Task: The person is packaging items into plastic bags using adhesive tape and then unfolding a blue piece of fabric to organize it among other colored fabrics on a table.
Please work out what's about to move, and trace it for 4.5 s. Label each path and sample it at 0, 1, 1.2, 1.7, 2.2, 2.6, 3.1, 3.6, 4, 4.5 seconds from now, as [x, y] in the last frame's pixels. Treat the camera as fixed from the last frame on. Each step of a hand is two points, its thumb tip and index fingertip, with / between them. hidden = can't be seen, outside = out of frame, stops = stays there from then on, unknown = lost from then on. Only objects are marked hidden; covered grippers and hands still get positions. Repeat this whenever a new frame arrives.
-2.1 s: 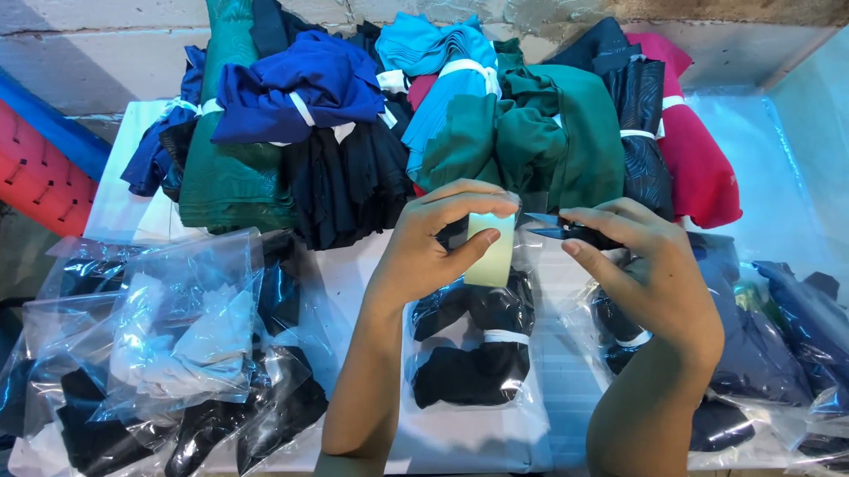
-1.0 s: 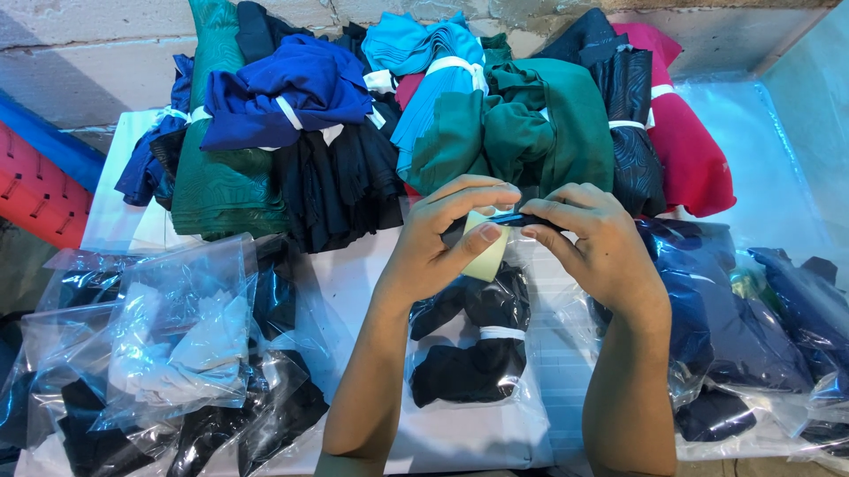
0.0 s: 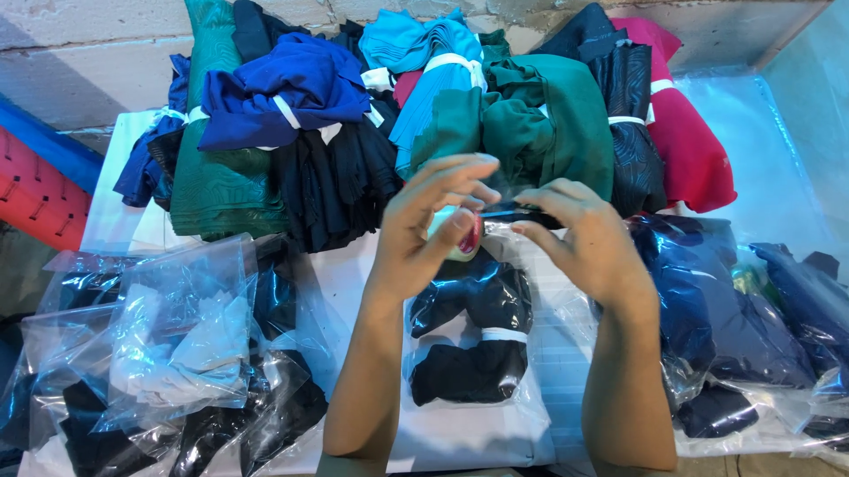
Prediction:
roll of clear tape: [458, 233] [459, 225] [440, 230] [429, 234] [330, 284] stops
small thread snips: [517, 213] [454, 216] [402, 217] [384, 218] [398, 224] [413, 228] [325, 294] stops
strip of clear tape: [467, 170] [460, 188] [444, 194] [426, 187] [435, 199] [354, 153] [439, 190] [500, 213] [508, 224] [512, 237]
left hand: [473, 215]/[491, 169] [493, 244]/[487, 195] [449, 242]/[440, 184] [449, 229]/[429, 174] [444, 234]/[437, 182] [362, 195]/[353, 128] [434, 198]/[447, 173] [479, 187]/[512, 189] [451, 172]/[470, 171] [501, 221]/[508, 224]
right hand: [520, 224]/[514, 203] [480, 241]/[485, 218] [479, 207]/[474, 200] [440, 235]/[439, 218] [432, 253]/[406, 233] [441, 235]/[429, 243] [466, 199]/[450, 209] [519, 221]/[517, 227] [528, 234]/[523, 242] [538, 244]/[510, 236]

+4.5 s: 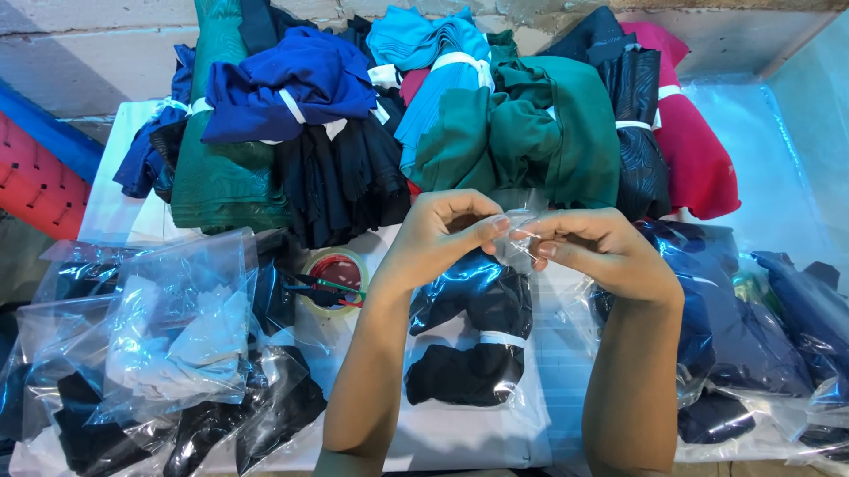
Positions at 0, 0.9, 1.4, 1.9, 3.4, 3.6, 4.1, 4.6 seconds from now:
strip of clear tape: [517, 238] [522, 242] [513, 243] [526, 231] [580, 182] [579, 182] [572, 183] [562, 182]
left hand: [507, 223]/[514, 226] [517, 232]/[516, 238] [507, 217]/[510, 203] [513, 205]/[517, 195] [466, 211]/[469, 191] [456, 216]/[468, 196] [449, 218]/[455, 198] [462, 272]/[458, 260]
right hand: [543, 247]/[516, 238] [541, 254]/[507, 211] [534, 242]/[518, 243] [548, 220]/[537, 233] [618, 185]/[614, 184] [616, 186]/[611, 184] [610, 187]/[604, 186] [604, 181]/[597, 186]

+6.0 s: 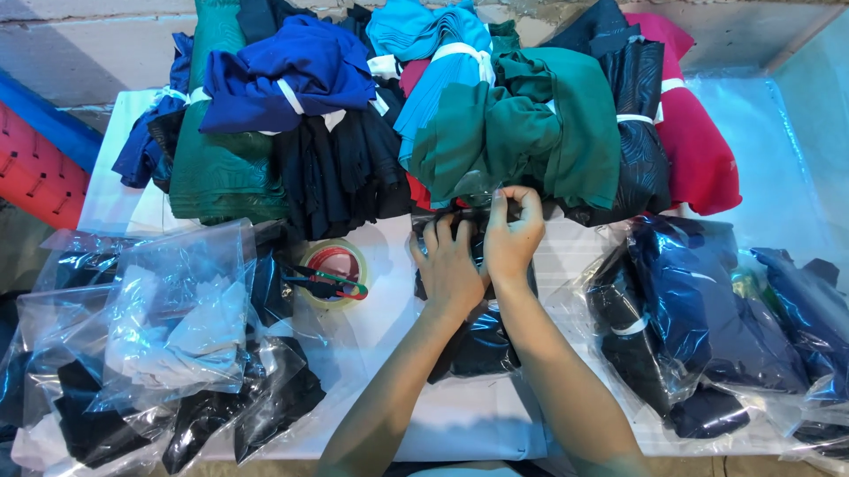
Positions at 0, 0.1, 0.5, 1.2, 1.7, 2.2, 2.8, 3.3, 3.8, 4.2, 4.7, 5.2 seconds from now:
strip of clear tape: [478, 192] [475, 192] [472, 182] [620, 137] [514, 205] [481, 219] hidden hidden hidden hidden hidden hidden
left hand: [489, 252]/[474, 230] [490, 254]/[474, 230] [491, 254]/[474, 230] [495, 240]/[489, 233] [502, 262]/[499, 243] [505, 263]/[472, 220] [506, 266]/[471, 219] [506, 265]/[472, 220] [506, 267]/[471, 217] [513, 279]/[484, 229] [481, 240]/[485, 244] [484, 274]/[482, 235]
right hand: [502, 193]/[501, 194] [498, 196]/[498, 197] [504, 192]/[499, 198] [648, 159]/[645, 162] [540, 202]/[535, 197] [495, 217]/[497, 213] [476, 248]/[483, 254] [465, 253]/[480, 267] [479, 231]/[480, 227] [479, 243]/[494, 227] [501, 230]/[498, 225] [486, 286]/[494, 226]

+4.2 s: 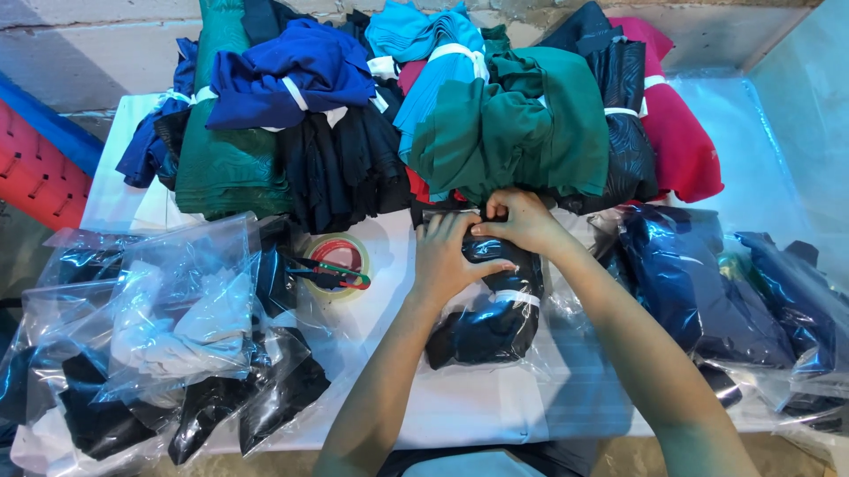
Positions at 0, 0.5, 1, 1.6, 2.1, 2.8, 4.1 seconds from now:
clear plastic bag of black fabric: [486, 290] [482, 291] [481, 289] [478, 288] [491, 292] [486, 292] [490, 245]
left hand: [510, 263]/[481, 217] [478, 228]/[482, 233] [482, 260]/[479, 224] [484, 261]/[485, 229] [478, 249]/[479, 230] [492, 248]/[485, 220] [429, 206]/[467, 217]
right hand: [476, 233]/[489, 218] [497, 219]/[494, 215] [484, 270]/[490, 216] [497, 218]/[500, 214] [490, 242]/[498, 216] [505, 222]/[501, 219] [525, 205]/[583, 157]

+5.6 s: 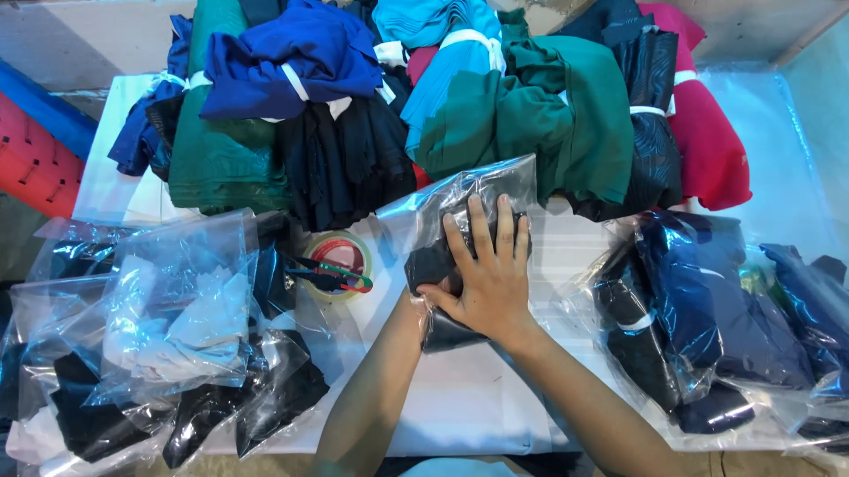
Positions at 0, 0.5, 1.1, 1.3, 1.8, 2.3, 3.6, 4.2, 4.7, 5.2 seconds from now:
clear plastic bag of black fabric: [464, 258] [470, 259] [462, 260] [465, 265] [528, 233] [446, 246] [495, 192] [496, 201] stops
left hand: [396, 241]/[428, 235] [401, 241]/[427, 235] [422, 220]/[445, 214] [422, 218]/[443, 211] [410, 204]/[449, 199] [432, 221]/[452, 207] [470, 251]/[451, 204] [469, 245]/[455, 208] [463, 236]/[452, 204] [449, 215]/[431, 204]
right hand: [413, 290]/[444, 215] [419, 286]/[445, 217] [417, 293]/[443, 216] [484, 251]/[540, 198] [535, 223]/[585, 172] [527, 256]/[486, 231] [508, 240]/[511, 223] [502, 245]/[504, 235] [522, 230]/[518, 248] [571, 217]/[543, 228]

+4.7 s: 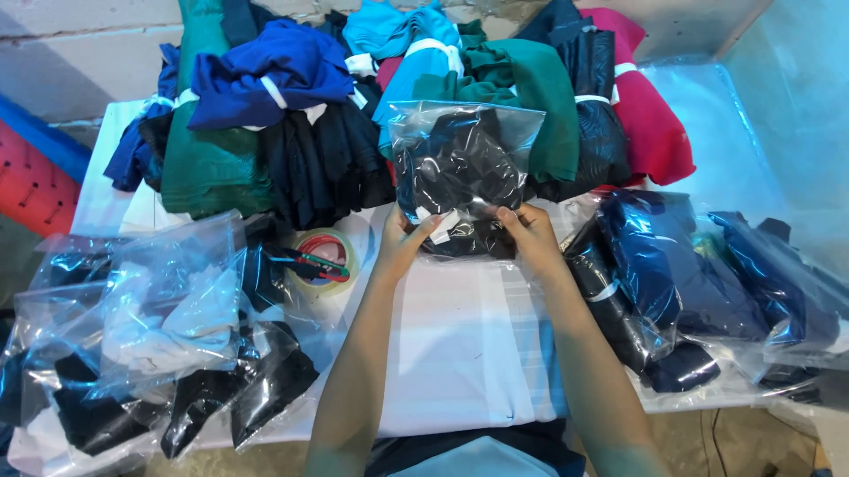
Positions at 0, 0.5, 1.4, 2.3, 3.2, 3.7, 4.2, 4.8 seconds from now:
clear plastic bag of black fabric: [463, 180] [464, 186] [765, 283] [788, 297] [745, 275] stops
dark green fabric bundle: [507, 87] [507, 87] [507, 87] [507, 87] [507, 87] [507, 87] [479, 127] [482, 189]
left hand: [439, 217]/[427, 190] [426, 201]/[411, 196] [771, 292]/[702, 293] [795, 342]/[809, 270] [461, 196]/[466, 215] [449, 188]/[457, 211] [415, 191]/[437, 186] [423, 192]/[430, 180]
right hand: [489, 203]/[488, 221] [540, 197]/[517, 212] [489, 210]/[483, 211] [490, 217]/[483, 214] [468, 216]/[473, 213] [548, 113]/[582, 93] [499, 167]/[503, 130] [481, 199]/[524, 176]

